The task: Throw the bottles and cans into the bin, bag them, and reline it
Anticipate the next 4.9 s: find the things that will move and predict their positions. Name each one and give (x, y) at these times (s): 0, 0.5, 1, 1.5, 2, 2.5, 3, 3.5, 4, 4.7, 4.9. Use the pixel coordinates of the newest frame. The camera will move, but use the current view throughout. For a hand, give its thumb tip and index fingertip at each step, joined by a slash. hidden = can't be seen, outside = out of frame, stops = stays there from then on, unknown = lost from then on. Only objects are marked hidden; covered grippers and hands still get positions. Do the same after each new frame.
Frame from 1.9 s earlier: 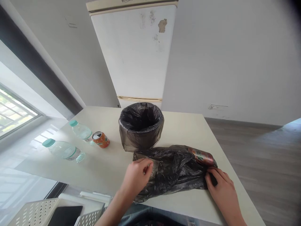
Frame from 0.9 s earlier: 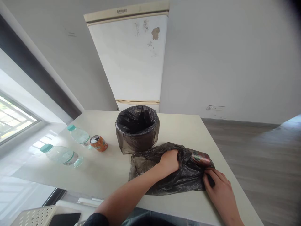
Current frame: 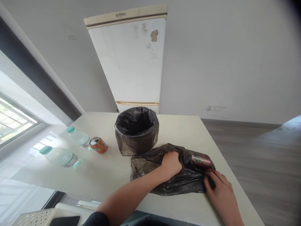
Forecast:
orange soda can: (199, 160) (199, 159) (193, 160) (161, 165) (89, 162) (84, 168) (84, 165) stops
loose black trash bag: (172, 175) (172, 174) (178, 175) (177, 175) (170, 172) (169, 172) (169, 172) (169, 172) (172, 172) (164, 179) (162, 180)
left hand: (180, 162)/(180, 160) (180, 161)/(180, 160) (179, 160)/(180, 160) (151, 166)/(153, 170) (78, 167)/(79, 166) (74, 166)/(75, 166) (79, 162)/(79, 163) (89, 156)/(89, 158) (176, 182)/(173, 177) (133, 166)/(131, 167) (128, 166)/(128, 167)
right hand: (205, 177)/(204, 175) (205, 177)/(204, 175) (205, 176)/(204, 174) (205, 176)/(204, 174) (205, 177)/(205, 175) (205, 177)/(205, 175) (205, 177)/(205, 174) (213, 179)/(210, 175) (211, 177)/(209, 171) (220, 182)/(219, 177) (201, 177)/(201, 178)

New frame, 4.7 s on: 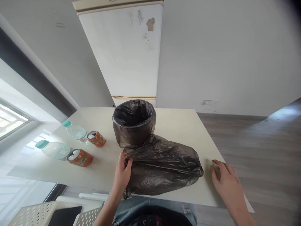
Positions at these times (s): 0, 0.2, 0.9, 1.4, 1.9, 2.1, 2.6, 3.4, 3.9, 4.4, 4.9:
loose black trash bag: (161, 166) (159, 168) (167, 167) (166, 165) (164, 167) (164, 168) (159, 165) (165, 173) (164, 169) (165, 167) (166, 164)
left hand: (132, 156)/(130, 158) (127, 157)/(127, 158) (128, 158)/(127, 156) (187, 189)/(180, 151) (153, 170)/(151, 153) (140, 169)/(140, 157) (193, 200)/(187, 160) (159, 185)/(159, 164) (138, 175)/(140, 157) (168, 177)/(167, 157) (143, 169)/(144, 157)
right hand: (211, 167)/(210, 163) (195, 163)/(194, 164) (201, 165)/(204, 156) (182, 181)/(181, 147) (190, 174)/(188, 151) (191, 167)/(187, 152) (192, 168)/(185, 154) (192, 166)/(187, 151) (198, 164)/(195, 147) (165, 177)/(162, 156) (191, 169)/(188, 153)

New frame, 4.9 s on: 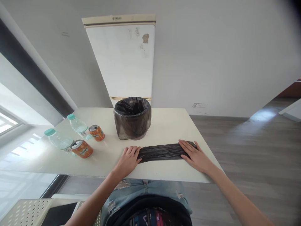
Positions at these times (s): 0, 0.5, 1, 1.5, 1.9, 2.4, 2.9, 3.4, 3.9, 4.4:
loose black trash bag: (161, 153) (163, 151) (158, 154) (162, 152) (159, 153) (162, 153) (163, 152) (163, 151) (154, 152) (146, 154)
left hand: (140, 157)/(141, 147) (152, 155)/(150, 144) (187, 155)/(182, 142) (156, 153)/(155, 142) (139, 155)/(139, 144) (139, 155)/(138, 144) (139, 155)/(137, 144) (139, 156)/(138, 144) (140, 155)/(138, 146) (130, 153)/(135, 145)
right hand: (182, 156)/(179, 142) (186, 153)/(183, 140) (185, 154)/(180, 143) (185, 154)/(180, 143) (185, 154)/(180, 142) (192, 145)/(196, 144) (194, 143)/(193, 144) (184, 145)/(182, 141) (170, 145)/(174, 134) (145, 160)/(140, 146)

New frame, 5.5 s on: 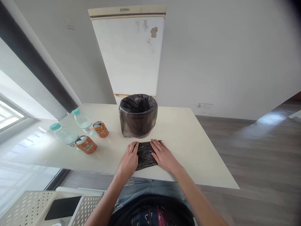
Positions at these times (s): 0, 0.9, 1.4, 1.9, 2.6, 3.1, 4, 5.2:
loose black trash bag: (147, 154) (148, 154) (148, 154) (147, 154) (148, 160) (149, 166) (152, 158) (147, 159)
left hand: (135, 153)/(140, 142) (150, 153)/(151, 142) (147, 154)/(146, 142) (147, 155)/(146, 143) (134, 176)/(140, 170) (132, 177)/(139, 174) (142, 153)/(143, 147) (138, 161)/(137, 152)
right hand: (153, 153)/(150, 142) (153, 153)/(150, 142) (153, 153)/(149, 142) (152, 155)/(148, 145) (161, 182)/(158, 164) (170, 179)/(160, 170) (165, 156)/(161, 151) (161, 162)/(155, 154)

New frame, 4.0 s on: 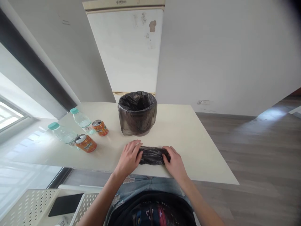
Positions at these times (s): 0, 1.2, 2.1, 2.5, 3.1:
loose black trash bag: (152, 156) (147, 156) (145, 152) stops
left hand: (142, 151)/(143, 144) (138, 158)/(137, 150) (170, 172)/(160, 149) (153, 166)/(146, 147) (142, 160)/(135, 144)
right hand: (165, 154)/(161, 149) (161, 160)/(155, 151) (161, 158)/(157, 152) (162, 157)/(161, 157) (162, 158)/(160, 156)

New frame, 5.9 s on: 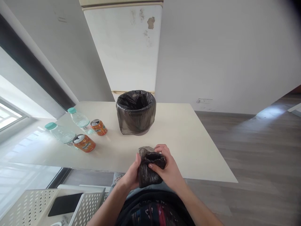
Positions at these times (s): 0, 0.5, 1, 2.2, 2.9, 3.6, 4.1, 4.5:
loose black trash bag: (150, 167) (157, 168) (183, 148) (180, 147) (186, 149) (192, 152) (198, 153) (198, 153)
left hand: (143, 156)/(156, 157) (160, 172)/(161, 163) (149, 153)/(151, 150) (149, 154)/(153, 153) (149, 154)/(153, 152) (150, 155)/(153, 152) (113, 115)/(116, 113) unknown
right hand: (150, 164)/(153, 155) (157, 153)/(158, 151) (191, 141)/(194, 140) (174, 152)/(170, 140) (184, 154)/(179, 141) (187, 148)/(183, 139) (160, 120)/(156, 118) (159, 115)/(154, 117)

